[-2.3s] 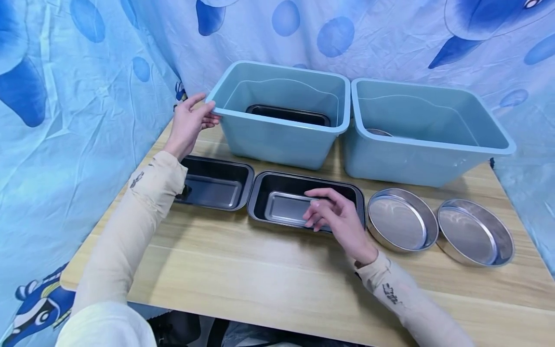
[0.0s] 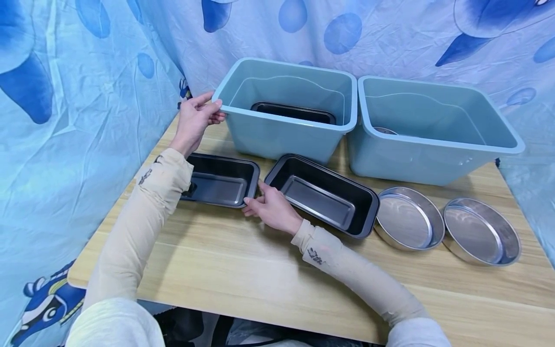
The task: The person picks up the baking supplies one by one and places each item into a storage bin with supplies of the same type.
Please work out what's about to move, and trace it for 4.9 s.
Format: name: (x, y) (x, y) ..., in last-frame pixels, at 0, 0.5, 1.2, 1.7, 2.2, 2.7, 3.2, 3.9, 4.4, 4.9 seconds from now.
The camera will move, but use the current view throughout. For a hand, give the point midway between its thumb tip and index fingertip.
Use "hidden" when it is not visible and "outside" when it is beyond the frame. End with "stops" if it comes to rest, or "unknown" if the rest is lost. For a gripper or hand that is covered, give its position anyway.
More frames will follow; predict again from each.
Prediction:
black rectangular loaf pan: (205, 180) (205, 180) (220, 180) (234, 176) (251, 165) (268, 163) (280, 160) (294, 147) (303, 132) (308, 111)
right hand: (246, 188) (246, 188) (265, 177) (274, 172) (296, 162) (317, 162) (340, 162) (362, 155) (373, 143) (378, 125)

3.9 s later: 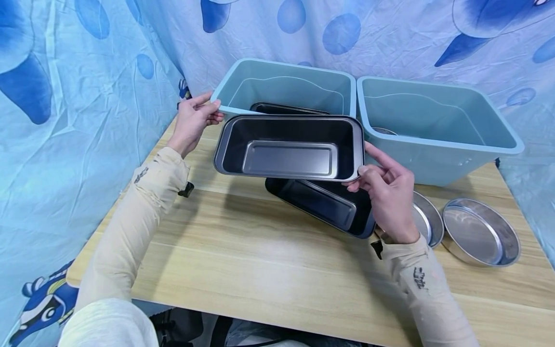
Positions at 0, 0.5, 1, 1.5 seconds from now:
black rectangular loaf pan: (290, 147) (299, 132) (305, 111) (304, 104)
right hand: (360, 155) (371, 143) (376, 125) (371, 115)

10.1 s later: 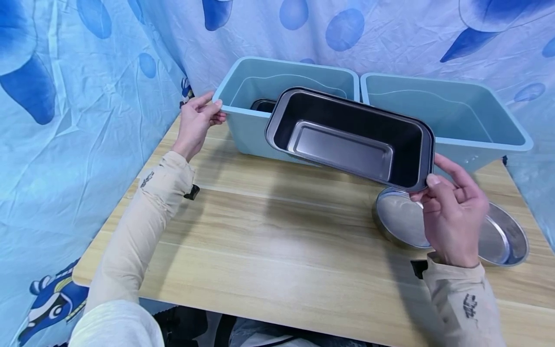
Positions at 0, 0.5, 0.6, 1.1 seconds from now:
black rectangular loaf pan: (349, 139) (343, 119) (340, 116) (328, 100)
right hand: (428, 165) (419, 143) (416, 139) (397, 118)

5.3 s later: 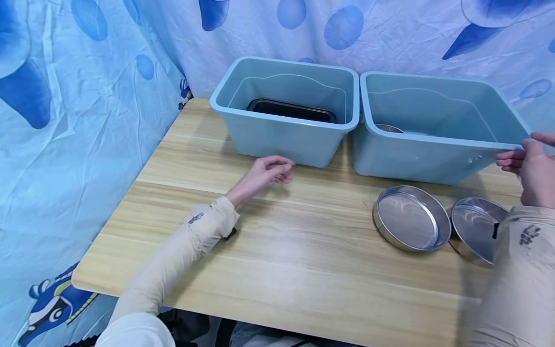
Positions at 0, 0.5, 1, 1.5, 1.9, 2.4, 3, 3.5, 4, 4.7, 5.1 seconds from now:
round steel flour sieve: (412, 218) (412, 218) (412, 218) (412, 218) (421, 217) (419, 217) (425, 219) (433, 214) (443, 203) (471, 192) (474, 164)
left hand: (286, 165) (327, 177) (348, 185) (377, 198) (383, 202) (382, 201) (387, 201) (389, 195) (394, 185) (410, 171) (407, 147)

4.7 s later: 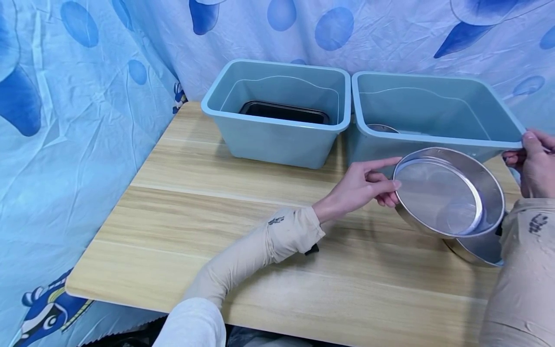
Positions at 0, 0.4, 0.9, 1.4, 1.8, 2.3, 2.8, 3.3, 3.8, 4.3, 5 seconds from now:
round steel flour sieve: (448, 193) (449, 165) (443, 131) (436, 110) (432, 101) (425, 98) (419, 100) (398, 125) stops
left hand: (400, 171) (397, 147) (391, 118) (389, 100) (385, 93) (383, 88) (383, 91) (407, 119) (419, 161) (432, 198) (448, 217)

